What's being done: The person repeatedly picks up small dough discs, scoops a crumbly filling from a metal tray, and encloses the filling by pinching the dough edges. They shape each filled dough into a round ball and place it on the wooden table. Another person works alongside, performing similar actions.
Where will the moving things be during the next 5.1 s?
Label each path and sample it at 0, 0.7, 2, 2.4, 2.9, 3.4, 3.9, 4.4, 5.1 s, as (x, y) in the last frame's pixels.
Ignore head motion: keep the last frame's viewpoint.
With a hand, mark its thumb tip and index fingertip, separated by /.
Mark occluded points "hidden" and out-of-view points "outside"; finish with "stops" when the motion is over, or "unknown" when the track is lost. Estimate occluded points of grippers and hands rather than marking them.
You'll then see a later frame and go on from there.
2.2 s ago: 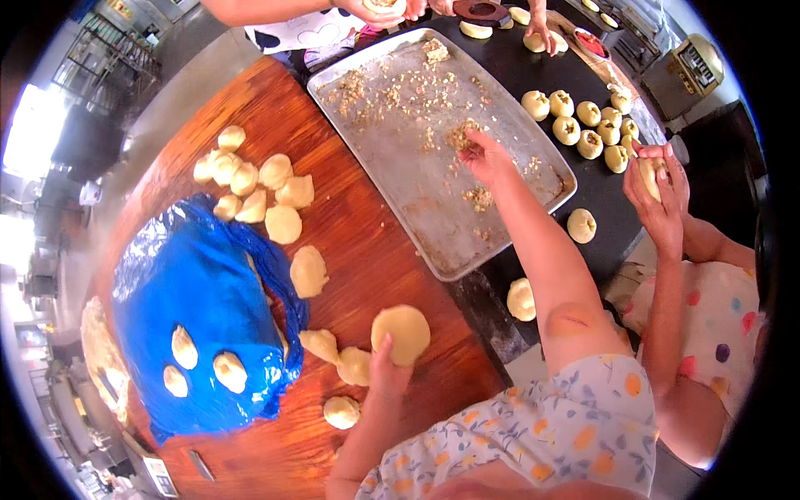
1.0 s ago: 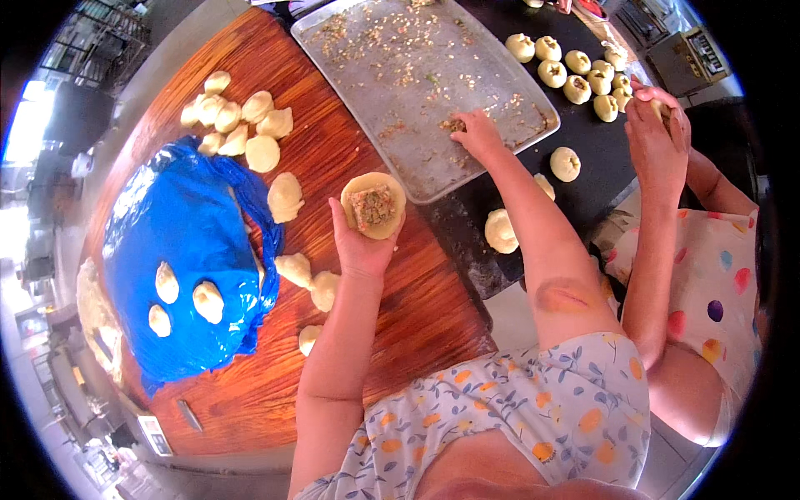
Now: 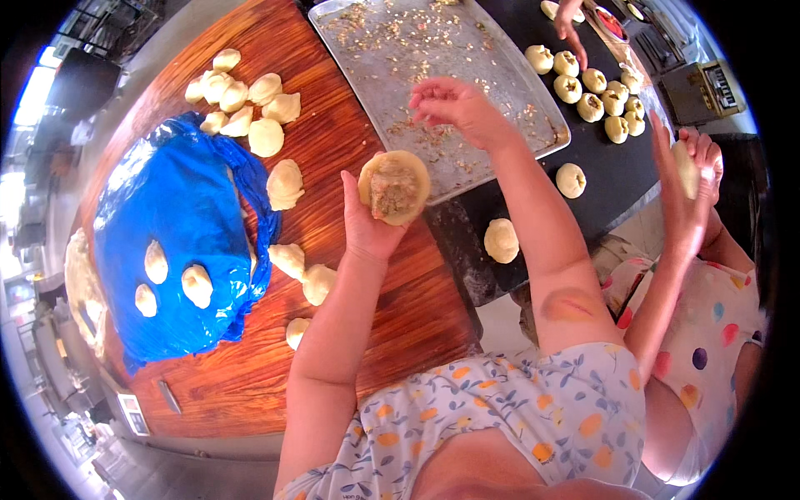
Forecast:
round dough disc: (394, 187) (368, 281) (276, 404) (286, 406) (282, 408) (289, 398) (286, 404) (272, 403) (280, 401)
clump of crumbly filling: (394, 190) (372, 283) (278, 404) (285, 406) (282, 410) (293, 399) (286, 404) (274, 404) (279, 402)
left hand: (337, 177)/(379, 156) (324, 269)/(361, 246) (254, 388)/(258, 372) (261, 384)/(264, 367) (253, 400)/(258, 383) (256, 394)/(263, 371) (260, 394)/(259, 373) (254, 389)/(253, 370) (244, 391)/(248, 367)
right hand: (417, 120)/(410, 113) (376, 244)/(356, 242) (265, 397)/(254, 388) (269, 400)/(260, 386) (278, 407)/(273, 383) (285, 389)/(280, 373) (273, 393)/(266, 379) (262, 404)/(254, 379) (265, 393)/(257, 375)

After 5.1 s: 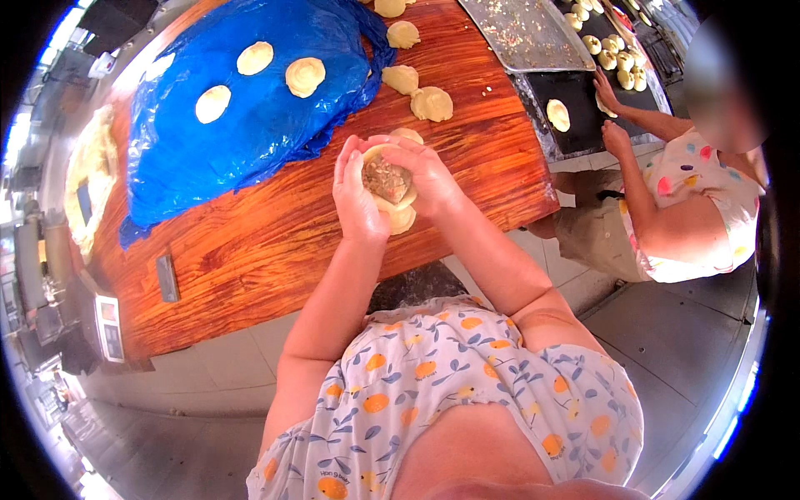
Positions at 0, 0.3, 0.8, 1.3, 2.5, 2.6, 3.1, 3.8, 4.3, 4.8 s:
round dough disc: (389, 177) (388, 174) (385, 173) (383, 153) (391, 167) (388, 160) (377, 152) (405, 157) stops
clump of crumbly filling: (388, 179) (386, 176) (388, 176) (382, 150) (393, 171) hidden hidden hidden (402, 166) (410, 153)
left hand: (350, 153)/(356, 138) (364, 156)/(364, 143) (370, 157)/(363, 145) (351, 146)/(363, 132) (375, 149)/(373, 134) (378, 152)/(378, 136) (383, 147)/(379, 130) (409, 137)/(415, 126) (392, 134)/(402, 125) (406, 135)/(404, 114)
right hand: (387, 147)/(373, 137) (402, 143)/(390, 127) (393, 154)/(384, 134) (401, 137)/(403, 116) (395, 148)/(394, 124) (399, 153)/(396, 133) (398, 137)/(383, 127) (413, 132)/(405, 120) (414, 138)/(412, 119) (405, 191)/(422, 110)

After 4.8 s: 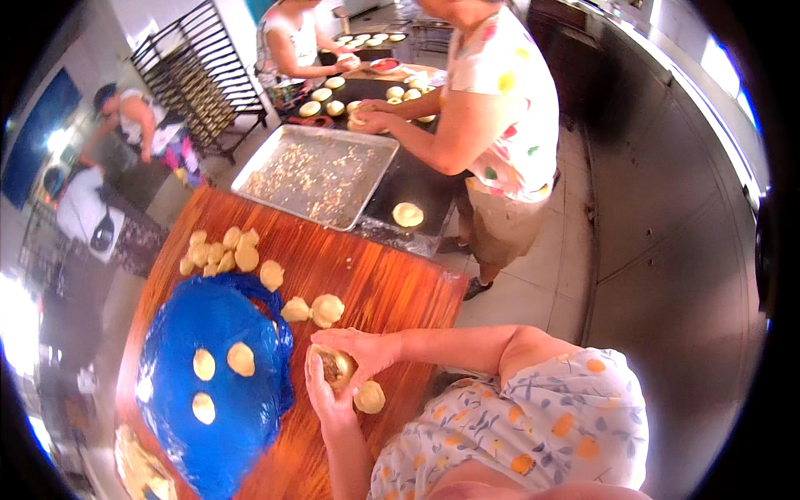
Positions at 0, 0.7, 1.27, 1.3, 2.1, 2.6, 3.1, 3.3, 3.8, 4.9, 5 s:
round dough disc: (331, 367) (336, 352) (352, 365) (354, 367) (376, 363) (365, 347) (360, 337) (349, 331) (348, 330) (335, 339) (336, 338)
clump of crumbly filling: (331, 367) (336, 350) (356, 362) (358, 364) (377, 363) (368, 347) (363, 337) (351, 331) (348, 329) (334, 338) (335, 338)
left hand: (318, 361)/(309, 345) (316, 347)/(324, 328) (337, 362)/(334, 347) (342, 363)/(338, 348) (371, 357)/(363, 340) (361, 340)/(354, 328) (350, 329)/(343, 317) (340, 328)/(330, 315) (334, 329)/(329, 316) (310, 352)/(309, 336) (321, 352)/(322, 336)
right hand: (347, 392)/(313, 338) (343, 377)/(320, 324) (358, 388)/(333, 347) (361, 389)/(334, 350) (384, 378)/(355, 344) (370, 357)/(341, 321) (358, 348)/(338, 314) (354, 345)/(331, 309) (350, 350)/(323, 316) (333, 360)/(318, 317) (333, 362)/(317, 318)

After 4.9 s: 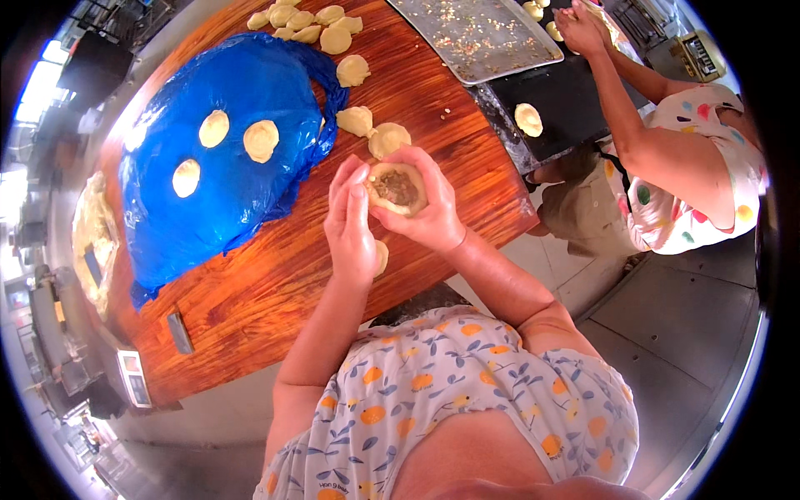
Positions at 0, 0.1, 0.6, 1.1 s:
round dough disc: (396, 189) (398, 189) (380, 197) (377, 228)
clump of crumbly filling: (396, 187) (398, 188) (381, 195) (378, 226)
left hand: (358, 185)/(366, 164) (372, 195)/(384, 176) (318, 187)/(335, 173) (338, 186)/(384, 183)
right hand: (375, 209)/(396, 152) (373, 211)/(394, 152) (362, 218)/(383, 157) (364, 249)/(355, 192)

